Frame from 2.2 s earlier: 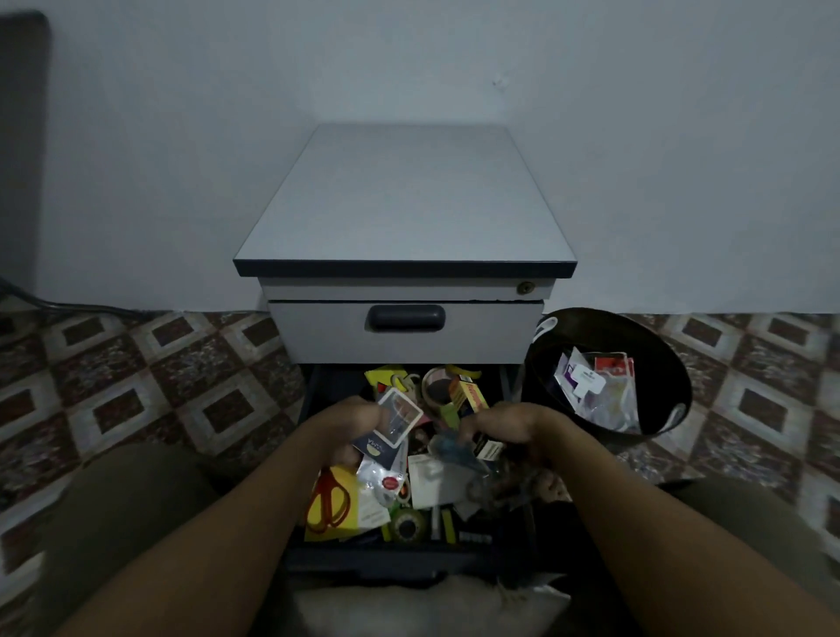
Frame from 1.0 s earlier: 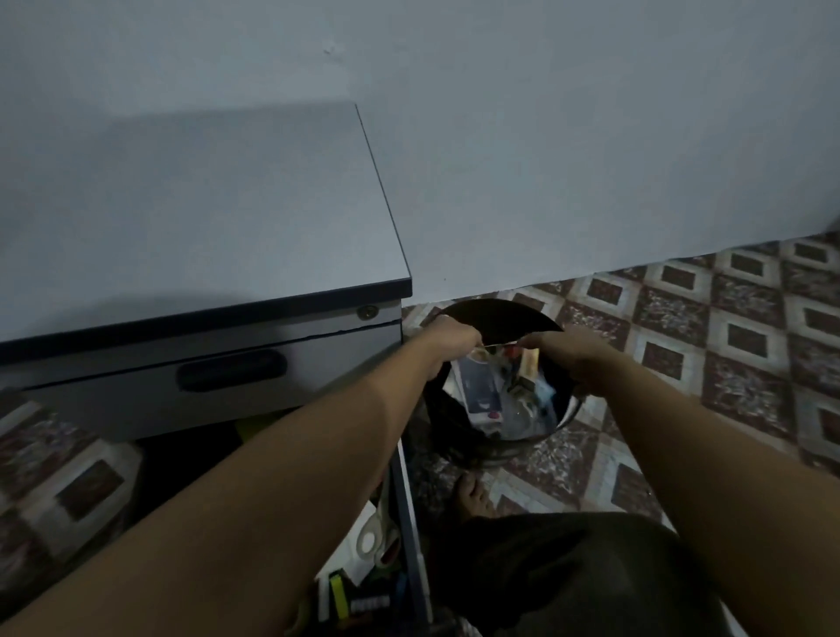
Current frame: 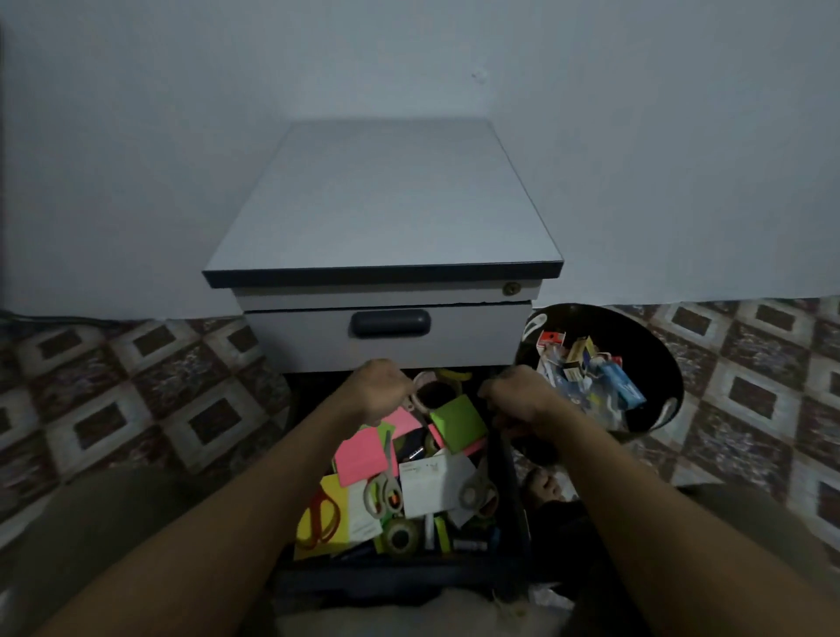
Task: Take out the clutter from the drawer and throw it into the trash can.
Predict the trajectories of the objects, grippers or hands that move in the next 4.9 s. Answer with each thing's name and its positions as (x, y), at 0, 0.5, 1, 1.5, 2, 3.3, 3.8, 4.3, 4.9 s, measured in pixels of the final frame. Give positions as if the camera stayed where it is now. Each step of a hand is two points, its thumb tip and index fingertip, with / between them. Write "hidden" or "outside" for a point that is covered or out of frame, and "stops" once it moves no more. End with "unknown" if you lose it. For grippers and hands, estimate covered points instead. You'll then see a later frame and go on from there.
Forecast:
wide cream masking tape roll: (436, 390) (436, 390) (436, 390) (436, 390) (436, 390) (431, 391) (393, 438) (390, 451) (380, 441)
pink sticky note pad: (364, 456) (364, 456) (365, 453) (359, 441) (348, 417) (335, 408) stops
white note pad: (428, 483) (428, 483) (428, 483) (421, 488) (419, 461) (424, 495) stops
left hand: (411, 386)/(406, 388) (355, 441)/(354, 450) (362, 491)/(342, 434) (355, 470)/(335, 436) (352, 437)/(348, 415) (361, 438)/(361, 428) (367, 442)/(388, 432) (371, 442)/(359, 454) (362, 431)/(351, 426)
right hand: (485, 392)/(484, 398) (427, 437)/(436, 449) (424, 493)/(425, 437) (428, 482)/(427, 443) (434, 442)/(435, 421) (415, 442)/(412, 408) (396, 455)/(389, 447) (427, 446)/(427, 462) (433, 438)/(455, 430)

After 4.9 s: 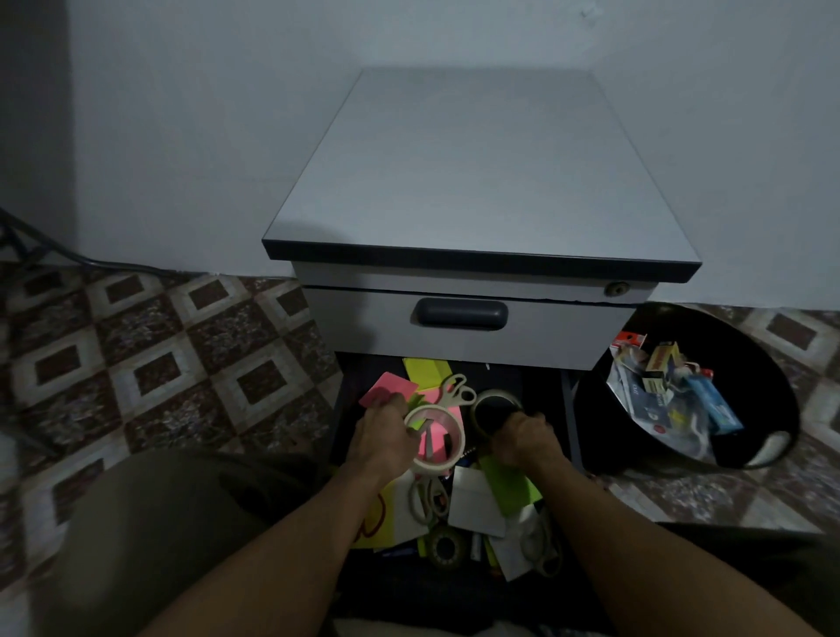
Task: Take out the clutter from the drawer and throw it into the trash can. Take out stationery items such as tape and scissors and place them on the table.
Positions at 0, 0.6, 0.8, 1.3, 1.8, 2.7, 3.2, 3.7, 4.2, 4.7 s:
wide cream masking tape roll: (433, 437) (435, 432) (434, 425) (433, 417) (436, 416) (421, 377) (387, 246) (382, 165) (381, 130) (385, 127)
large thin yellow tape roll: (496, 412) (496, 409) (497, 405) (485, 418) (495, 411) (509, 380) (502, 251) (471, 165) (454, 138) (451, 136)
left hand: (415, 424)/(404, 416) (444, 471)/(436, 417) (440, 459)/(433, 408) (438, 438)/(445, 414) (441, 424)/(441, 407) (423, 391)/(422, 366) (372, 254)/(360, 250) (377, 160)/(376, 154) (379, 132)/(375, 137) (382, 128)/(379, 132)
right hand: (489, 438)/(512, 431) (507, 433)/(514, 411) (497, 442)/(506, 406) (493, 433)/(493, 421) (500, 426)/(495, 414) (517, 407)/(510, 397) (517, 291)/(513, 271) (478, 178)/(477, 171) (458, 141)/(454, 146) (458, 141)/(450, 144)

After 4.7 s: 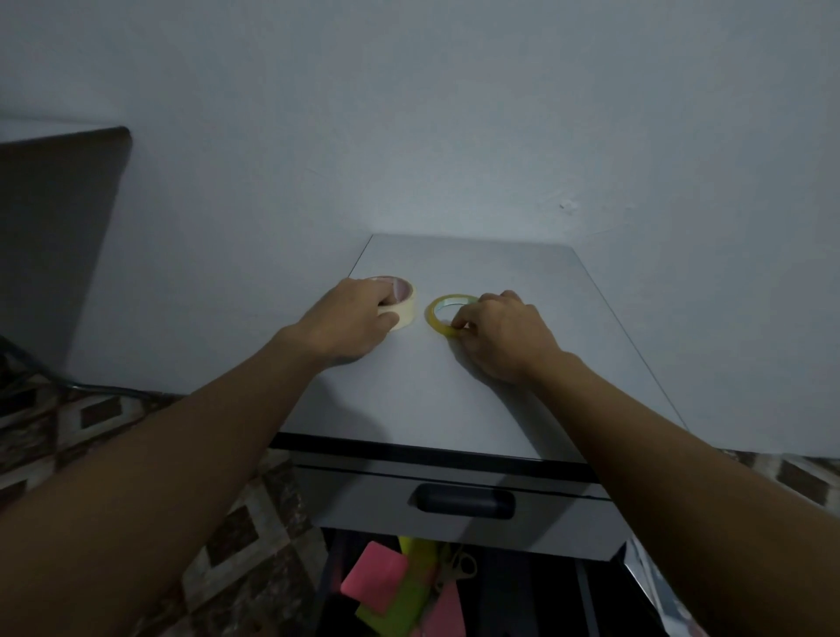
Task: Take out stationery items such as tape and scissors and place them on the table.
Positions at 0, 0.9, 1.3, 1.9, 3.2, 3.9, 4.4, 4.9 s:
small yellow tape roll: hidden hidden hidden hidden hidden hidden outside (486, 634)
left hand: (389, 309)/(386, 311) (406, 341)/(403, 328) (437, 484)/(435, 486) outside outside outside/(440, 625) outside (440, 615)/outside
right hand: (460, 324)/(452, 322) (494, 340)/(489, 322) (509, 502)/(500, 486) outside outside outside outside (502, 626)/(503, 632)

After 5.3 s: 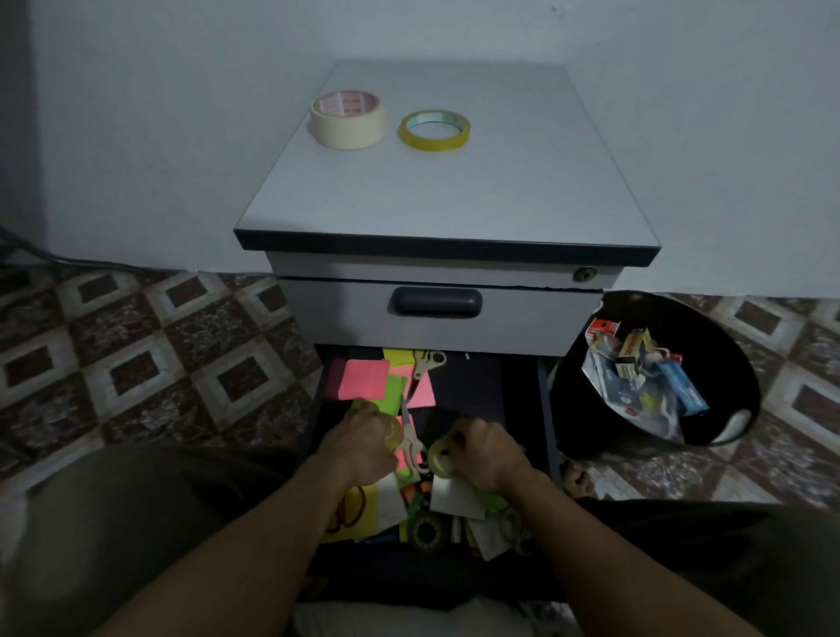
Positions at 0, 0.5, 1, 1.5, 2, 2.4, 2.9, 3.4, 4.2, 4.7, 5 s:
small yellow tape roll: (391, 431) (398, 426) (393, 445) (388, 465) (394, 440) (388, 391) (346, 237) (336, 158) (322, 169) (316, 169) (312, 169)
small yellow tape roll: (444, 457) (443, 470) (430, 493) (426, 488) (423, 483) (444, 416) (459, 233) (446, 169) stops
green sticky note pad: (495, 502) (512, 450) (506, 459) stops
left hand: (399, 456)/(395, 427) (403, 485)/(398, 415) (391, 446)/(385, 447) (389, 495)/(392, 431) (402, 464)/(394, 415) (397, 421)/(391, 371) (374, 271)/(358, 222) (350, 176)/(335, 140) (338, 181)/(313, 141) (361, 172)/(357, 166) (414, 319)/(408, 322)
right hand: (451, 443)/(453, 442) (437, 487)/(452, 429) (423, 508)/(432, 480) (430, 510)/(404, 478) (422, 502)/(418, 457) (439, 442)/(437, 410) (430, 270)/(459, 210) (428, 180)/(451, 152) (429, 165)/(457, 145) (462, 154)/(465, 144) (457, 313)/(455, 306)

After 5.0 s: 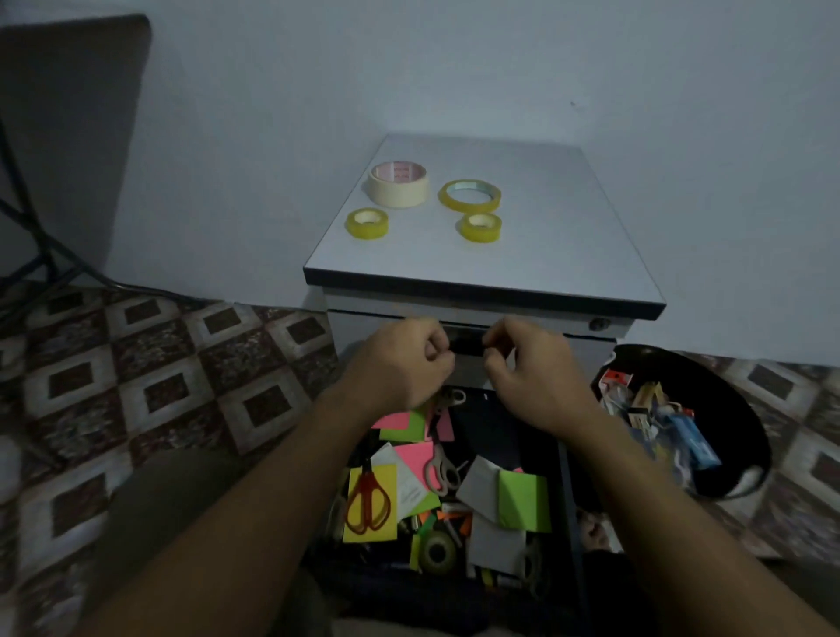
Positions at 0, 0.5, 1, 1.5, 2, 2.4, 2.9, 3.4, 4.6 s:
small yellow tape roll: (437, 553) (437, 553) (437, 553) (437, 553) (437, 553) (437, 553) (437, 553) hidden (483, 522)
red-handled scissors: (367, 498) (367, 498) (367, 498) (367, 498) (367, 498) (367, 498) (367, 498) hidden (414, 493)
grey-handled scissors: (441, 469) (441, 469) (441, 469) (441, 469) (441, 469) (441, 469) (441, 469) (441, 469) (479, 465)
green sticky note pad: (522, 500) (522, 500) (522, 500) (516, 444) (513, 415) stops
white note pad: (480, 487) (480, 487) (480, 487) (483, 439) (483, 414) stops
left hand: (450, 354)/(445, 356) (441, 553)/(435, 527) (444, 551)/(444, 520) (448, 545)/(449, 518) (451, 526)/(444, 520) (421, 489)/(431, 467) (445, 540)/(451, 507) (399, 499)/(407, 446) (412, 468)/(400, 477)
right hand: (488, 350)/(486, 345) (488, 541)/(473, 524) (478, 525)/(463, 500) (518, 485)/(513, 483) (473, 533)/(481, 468) (484, 533)/(501, 480) (480, 524)/(501, 481) (443, 552)/(434, 512) (478, 552)/(477, 495)

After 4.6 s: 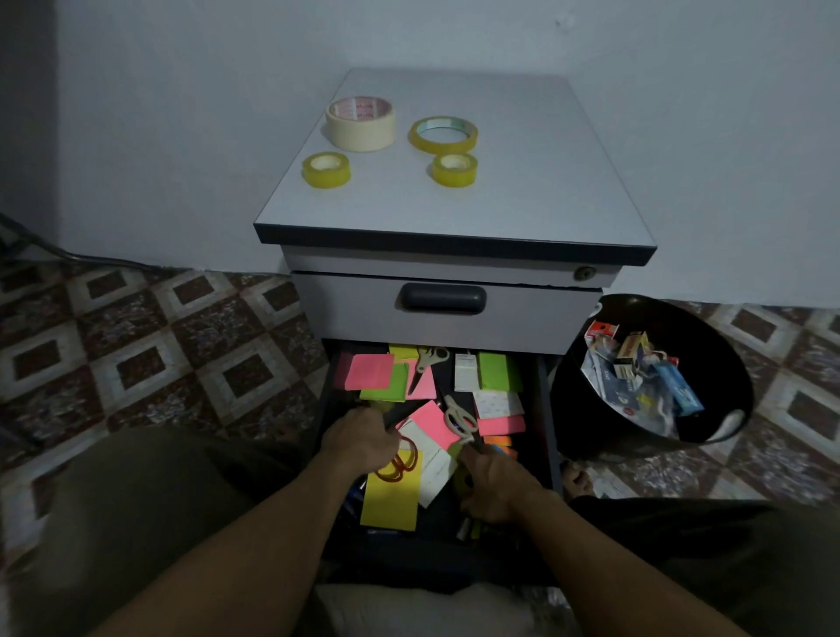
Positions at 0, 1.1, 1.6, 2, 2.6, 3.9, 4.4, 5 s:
small yellow tape roll: (463, 483) (459, 475) (462, 466) (461, 465) (461, 468) hidden hidden (458, 462)
small yellow tape roll: hidden hidden (388, 413) (388, 427) (389, 435) (388, 450) (396, 455) (396, 449)
red-handled scissors: (395, 456) (364, 482) stops
left hand: (394, 429)/(382, 440) (398, 439)/(396, 437) (388, 425)/(393, 413) (388, 418)/(387, 413) (390, 427)/(389, 425) (378, 459)/(390, 431) (394, 473)/(393, 438) (392, 467)/(394, 429)
right hand: (464, 507)/(462, 451) (457, 498)/(459, 440) (462, 486)/(469, 433) (462, 485)/(468, 433) (464, 491)/(468, 433) (470, 492)/(465, 438) (459, 473)/(465, 429) (463, 476)/(459, 422)

